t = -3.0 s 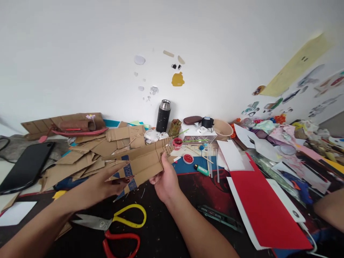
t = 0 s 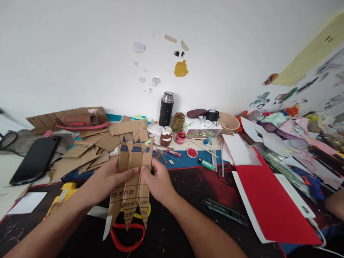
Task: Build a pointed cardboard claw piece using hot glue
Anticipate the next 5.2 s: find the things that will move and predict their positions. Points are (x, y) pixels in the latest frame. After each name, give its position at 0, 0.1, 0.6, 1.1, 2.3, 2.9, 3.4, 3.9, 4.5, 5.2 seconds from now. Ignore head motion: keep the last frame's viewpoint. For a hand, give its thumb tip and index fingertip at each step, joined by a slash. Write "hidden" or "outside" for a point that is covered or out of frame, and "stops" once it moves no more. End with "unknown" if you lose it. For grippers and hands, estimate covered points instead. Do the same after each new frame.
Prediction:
left hand: (144, 170)/(142, 167) (143, 170)/(141, 166) (145, 172)/(146, 168) (143, 173)/(144, 170) (139, 172)/(138, 171) (136, 171)/(138, 170) (138, 170)/(138, 171) (138, 170)/(138, 169) (138, 170)/(135, 169) (137, 165)/(134, 162)
right hand: (140, 167)/(138, 167) (139, 167)/(138, 167) (141, 166)/(139, 165) (141, 163)/(140, 163) (136, 170)/(135, 166) (133, 172)/(131, 169) (135, 173)/(133, 167) (133, 173)/(131, 167) (131, 175)/(130, 173) (133, 173)/(131, 170)

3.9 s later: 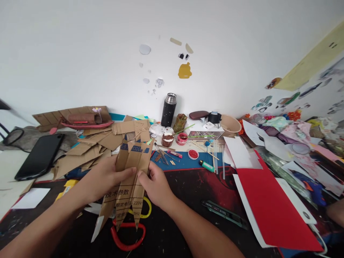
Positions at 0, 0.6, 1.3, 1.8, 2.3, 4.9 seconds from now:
pointed cardboard claw piece: (128, 179) (126, 179) (128, 175) (130, 174) (137, 166) (138, 160)
left hand: (140, 169)/(140, 169) (140, 169)/(138, 168) (140, 164)/(137, 161) (140, 162)/(136, 160) (141, 163)/(142, 159) (102, 157)/(105, 148)

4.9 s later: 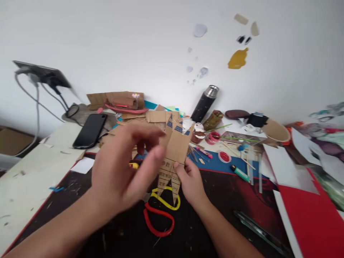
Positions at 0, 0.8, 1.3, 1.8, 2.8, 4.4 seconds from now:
pointed cardboard claw piece: (173, 152) (169, 146) (170, 148) (170, 148) (171, 148) (173, 151)
left hand: (161, 145)/(163, 136) (180, 158)/(173, 150) (180, 158)/(175, 154) stops

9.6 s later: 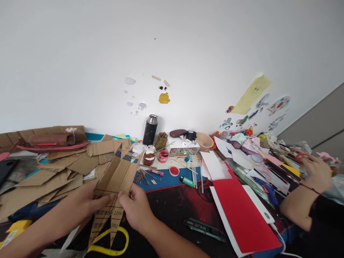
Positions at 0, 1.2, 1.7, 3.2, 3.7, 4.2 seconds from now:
pointed cardboard claw piece: (114, 188) (113, 190) (111, 196) (115, 199) (109, 200) (109, 195)
left hand: (117, 192)/(121, 186) (117, 193)/(122, 186) (116, 191)/(121, 186) (116, 199)/(112, 205) (117, 194)/(115, 194) unknown
right hand: (113, 193)/(109, 192) (115, 189)/(115, 195) (120, 185)/(119, 189) (120, 194)/(119, 194) (120, 189)/(120, 194) (117, 194)/(118, 194)

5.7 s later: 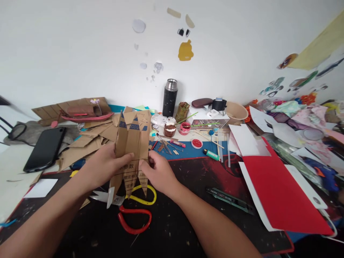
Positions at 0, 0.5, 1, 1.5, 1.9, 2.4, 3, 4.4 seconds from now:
pointed cardboard claw piece: (132, 153) (131, 155) (132, 153) (137, 165) (143, 161) (134, 160) (132, 165) (135, 163)
left hand: (137, 154)/(137, 151) (137, 154)/(137, 153) (140, 154)/(140, 152) (141, 164)/(142, 165) (140, 164)/(140, 164) (140, 159)/(140, 155) (142, 164)/(145, 155) (147, 163)/(149, 158)
right hand: (139, 162)/(137, 162) (137, 168)/(136, 164) (139, 163)/(136, 160) (143, 160)/(141, 157) (145, 160)/(144, 158) (141, 154)/(144, 157) (145, 154)/(147, 160) (143, 154)/(147, 161)

